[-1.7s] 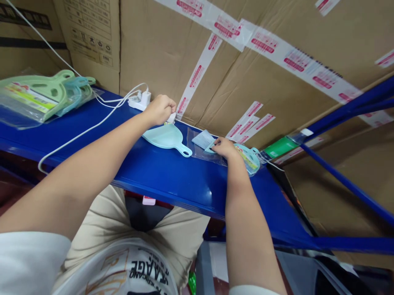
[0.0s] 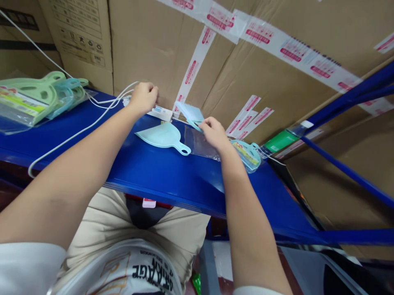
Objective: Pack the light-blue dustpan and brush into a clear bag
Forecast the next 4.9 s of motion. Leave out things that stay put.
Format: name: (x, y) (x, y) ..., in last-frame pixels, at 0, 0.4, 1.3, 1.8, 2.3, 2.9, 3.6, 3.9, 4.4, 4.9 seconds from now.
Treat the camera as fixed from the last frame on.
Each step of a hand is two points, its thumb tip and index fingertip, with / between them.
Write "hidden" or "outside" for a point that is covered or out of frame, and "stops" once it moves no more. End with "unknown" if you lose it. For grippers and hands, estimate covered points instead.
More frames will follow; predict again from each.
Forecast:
light-blue hand brush: (193, 117) (165, 129) (210, 98) (197, 100) (192, 102) (192, 105) (187, 109) (186, 109) (164, 123) (161, 135)
left hand: (157, 91)/(159, 98) (158, 105)/(156, 104) (184, 108)/(185, 111) (177, 102)/(178, 109) (162, 95)/(164, 100) (177, 114)/(174, 116) (168, 103)/(168, 114) (158, 92)/(161, 103) (128, 75)/(137, 82) (141, 84)/(145, 92)
right hand: (198, 125)/(200, 127) (176, 142)/(170, 136) (201, 129)/(199, 109) (194, 130)/(190, 111) (193, 131)/(187, 114) (194, 131)/(188, 117) (191, 133)/(184, 120) (190, 133)/(184, 120) (174, 139)/(165, 134) (169, 149)/(165, 143)

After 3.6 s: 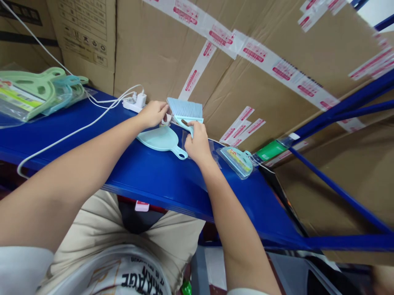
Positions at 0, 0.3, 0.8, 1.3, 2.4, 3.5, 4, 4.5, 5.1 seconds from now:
light-blue dustpan: (161, 139) (161, 139) (161, 139) (161, 139) (163, 136) (172, 111) (160, 121) (173, 123) (180, 119)
light-blue hand brush: (187, 115) (186, 115) (164, 127) (160, 138) (164, 132) (169, 110) (158, 119) (171, 123) (177, 119)
clear plastic bag: (211, 150) (211, 150) (211, 150) (211, 150) (211, 150) (211, 150) (195, 149) (197, 146) (199, 134)
left hand: (169, 107)/(168, 118) (159, 96)/(162, 107) (131, 78)/(140, 85) (144, 87)/(148, 95) (152, 94)/(155, 102) (168, 106)/(171, 104) (162, 117)/(160, 111) (170, 118)/(169, 116) (175, 114)/(177, 111)
right hand: (189, 138)/(183, 125) (189, 138)/(183, 125) (173, 143)/(165, 138) (167, 153)/(164, 147) (170, 137)/(177, 148) (199, 119)/(197, 126) (207, 143)/(206, 143) (206, 143)/(206, 136) (205, 134)/(209, 123)

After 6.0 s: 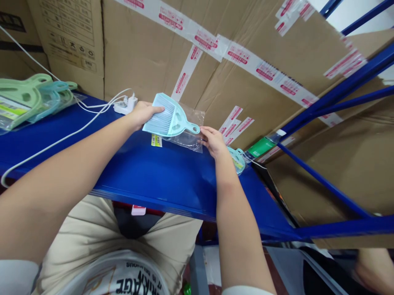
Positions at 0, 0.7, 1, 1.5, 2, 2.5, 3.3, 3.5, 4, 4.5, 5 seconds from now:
light-blue dustpan: (169, 118) (174, 126) (180, 124) (186, 122) (194, 138) (192, 147) (192, 148) (189, 150) stops
light-blue hand brush: (167, 118) (173, 126) (178, 123) (185, 121) (192, 137) (190, 146) (190, 147) stops
clear plastic bag: (187, 132) (185, 133) (177, 124) (180, 120) (187, 138) (186, 146) (187, 147) (185, 149) stops
yellow-green label card: (156, 141) (156, 141) (156, 141) (156, 141) (156, 141) (157, 138) (159, 138) (159, 137) (177, 131) stops
left hand: (165, 113)/(164, 109) (164, 109)/(162, 111) (158, 113)/(158, 110) (164, 123)/(163, 119) (159, 134)/(155, 127) (160, 140)/(157, 128) (158, 140)/(165, 129) (157, 139)/(167, 127) (171, 138)/(184, 112) (179, 135)/(178, 119) (176, 138)/(176, 132)
right hand: (196, 129)/(197, 130) (195, 129)/(198, 133) (200, 128)/(201, 131) (207, 129)/(208, 129) (215, 136)/(215, 135) (210, 143)/(210, 141) (209, 139)/(210, 137) (209, 137)/(210, 135) (180, 130)/(188, 129) (175, 129)/(184, 130) (173, 130)/(182, 129)

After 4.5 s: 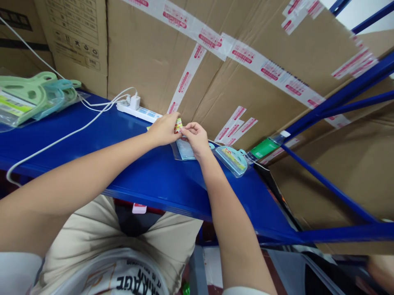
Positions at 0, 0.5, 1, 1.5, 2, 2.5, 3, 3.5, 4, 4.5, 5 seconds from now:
yellow-green label card: (178, 126) (179, 128) (186, 127) (191, 126) (183, 125) (186, 122) (188, 128) (184, 139) (175, 133) (170, 142) (170, 152)
left hand: (181, 134)/(181, 119) (178, 137)/(178, 131) (172, 135)/(172, 130) (181, 133)/(183, 108) (174, 132)/(175, 124) (164, 124)/(164, 125) (181, 125)/(183, 118) (187, 133)/(187, 127) (173, 126)/(173, 122) (170, 132)/(170, 131) (172, 144)/(172, 141)
right hand: (177, 129)/(186, 129) (175, 129)/(184, 128) (194, 124)/(202, 125) (190, 122)/(195, 126) (184, 122)/(188, 125) (198, 121)/(202, 125) (192, 122)/(197, 124) (190, 122)/(194, 125) (177, 147)/(186, 148) (183, 145)/(184, 148) (185, 142)/(187, 146)

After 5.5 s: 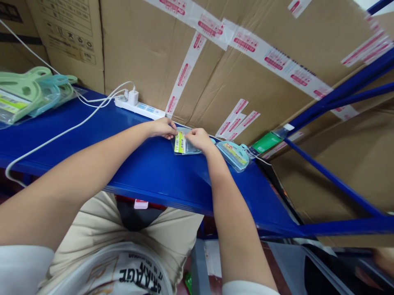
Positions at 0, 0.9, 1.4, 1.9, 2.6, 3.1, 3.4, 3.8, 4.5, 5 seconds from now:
yellow-green label card: (180, 143) (186, 142) (187, 142) (187, 142) (188, 142) (189, 144) (189, 145) (189, 143) stops
left hand: (178, 137)/(177, 130) (177, 136)/(180, 129) (174, 135)/(180, 130) (173, 137)/(180, 129) (178, 136)/(180, 138) (180, 135)/(181, 140) (181, 139)/(182, 142) (180, 138)/(182, 138) (180, 143)/(183, 141) (180, 144)/(180, 142)
right hand: (184, 137)/(185, 141) (182, 137)/(186, 141) (183, 138)/(186, 142) (183, 138)/(185, 142) (184, 137)/(187, 140) (185, 137)/(188, 140) (185, 136)/(188, 140) (185, 135)/(187, 140) (206, 139)/(204, 142) (203, 139)/(201, 145)

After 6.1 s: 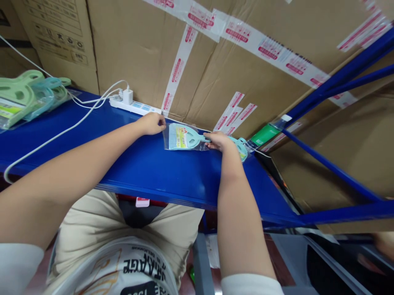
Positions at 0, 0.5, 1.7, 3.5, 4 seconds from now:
light-blue dustpan: (185, 138) (185, 131) (185, 128) (27, 94) (41, 110)
light-blue hand brush: (184, 137) (183, 131) (184, 127) (24, 93) (38, 108)
clear plastic bag: (183, 138) (183, 131) (182, 129) (15, 95) (35, 109)
yellow-green label card: (181, 137) (182, 131) (181, 127) (35, 94) (48, 109)
left hand: (163, 129)/(165, 129) (163, 111)/(162, 117) (174, 118)/(170, 123) (17, 107)/outside (20, 122)/(19, 114)
right hand: (202, 136)/(202, 137) (205, 131)/(205, 128) (205, 128)/(207, 125) (210, 122)/(208, 125) (208, 123)/(207, 125)

